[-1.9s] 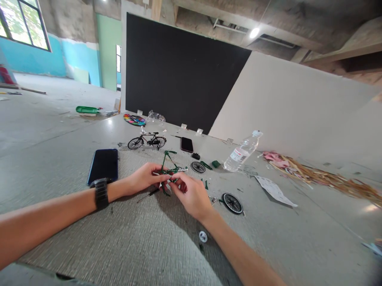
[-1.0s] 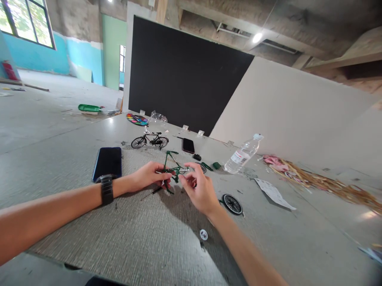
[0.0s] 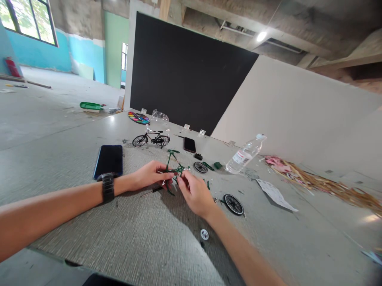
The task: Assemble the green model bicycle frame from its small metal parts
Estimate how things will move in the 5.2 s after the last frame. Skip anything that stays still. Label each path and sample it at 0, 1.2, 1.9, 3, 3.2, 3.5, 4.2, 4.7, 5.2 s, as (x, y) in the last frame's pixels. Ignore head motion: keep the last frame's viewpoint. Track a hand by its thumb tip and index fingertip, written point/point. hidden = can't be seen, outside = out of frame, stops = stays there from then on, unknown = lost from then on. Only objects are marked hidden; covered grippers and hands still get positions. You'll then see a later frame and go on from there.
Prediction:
green model bicycle frame: (174, 165) (174, 166) (170, 163) stops
small black screwdriver: (156, 190) (156, 190) (156, 190) (156, 190) (156, 190) (157, 198) hidden hidden hidden
left hand: (178, 176)/(174, 183) (177, 176)/(174, 182) (175, 169)/(174, 172) (174, 167)/(172, 172) (174, 166)/(171, 171) (172, 164)/(171, 169) stops
right hand: (179, 178)/(181, 185) (188, 170)/(187, 178) (191, 179)/(185, 179) (187, 173)/(184, 175) (163, 193)/(158, 188) (161, 194)/(158, 194) (202, 170)/(196, 169) (208, 176)/(200, 176) (208, 177)/(200, 177)

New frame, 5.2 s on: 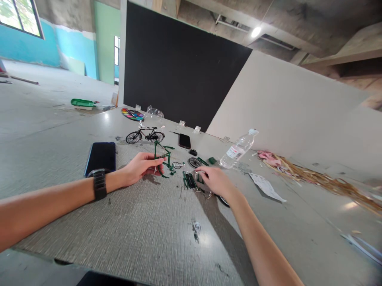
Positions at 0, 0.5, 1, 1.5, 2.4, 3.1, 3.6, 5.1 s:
left hand: (166, 159)/(167, 162) (166, 160)/(166, 164) (167, 160)/(166, 164) (167, 160)/(166, 164) (165, 160)/(167, 163) (168, 160)/(167, 163) (168, 160)/(166, 164) (166, 171)/(165, 175)
right hand: (202, 172)/(195, 171) (201, 172)/(194, 172) (198, 171)/(193, 172) (198, 172)/(194, 171) (197, 172)/(193, 174) (195, 172)/(192, 174) (197, 172)/(192, 172) (172, 173)/(163, 167)

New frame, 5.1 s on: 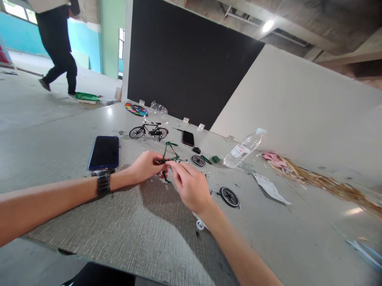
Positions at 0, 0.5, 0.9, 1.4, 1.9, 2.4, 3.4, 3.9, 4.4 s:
right hand: (175, 170)/(166, 163) (175, 169)/(166, 162) (175, 170)/(166, 164) (173, 169)/(170, 166) (172, 171)/(172, 172) stops

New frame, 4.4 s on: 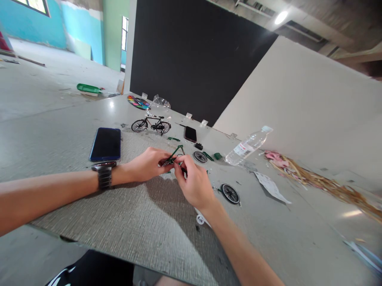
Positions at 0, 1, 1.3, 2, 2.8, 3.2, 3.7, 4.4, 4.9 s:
green model bicycle frame: (176, 155) (173, 157) (173, 156) (172, 156) (172, 156) (172, 156) (171, 155) (168, 155) (166, 156)
small black screwdriver: (184, 172) (183, 173) (184, 174) (183, 173) (183, 174) (183, 174) (182, 175) (181, 177) (179, 179)
right hand: (176, 165)/(175, 165) (174, 167)/(173, 167) (173, 166)/(173, 166) (174, 166)/(172, 167) (174, 167)/(172, 166) (173, 168)/(172, 166) (173, 169)/(171, 167) (170, 171)/(169, 167) (168, 175)/(166, 167)

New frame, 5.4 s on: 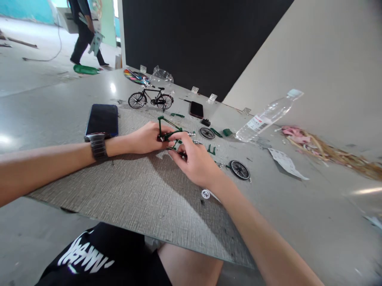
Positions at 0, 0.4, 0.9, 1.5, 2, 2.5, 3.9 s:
small black screwdriver: (183, 156) (183, 156) (182, 156) (182, 158) (180, 160) (179, 161) (168, 163)
right hand: (171, 152)/(169, 141) (172, 153)/(168, 141) (171, 153)/(168, 141) (171, 156)/(167, 141) (171, 157)/(166, 141) (170, 159)/(164, 141) (167, 166)/(162, 147)

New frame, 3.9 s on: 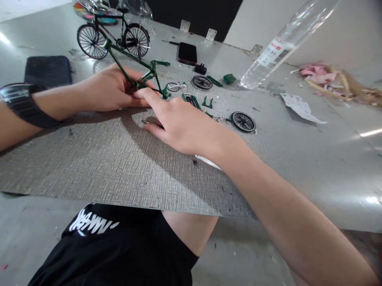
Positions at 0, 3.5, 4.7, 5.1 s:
green model bicycle frame: (136, 71) (129, 85) (139, 93) (136, 92)
right hand: (148, 126)/(137, 102) (148, 129)/(143, 113) stops

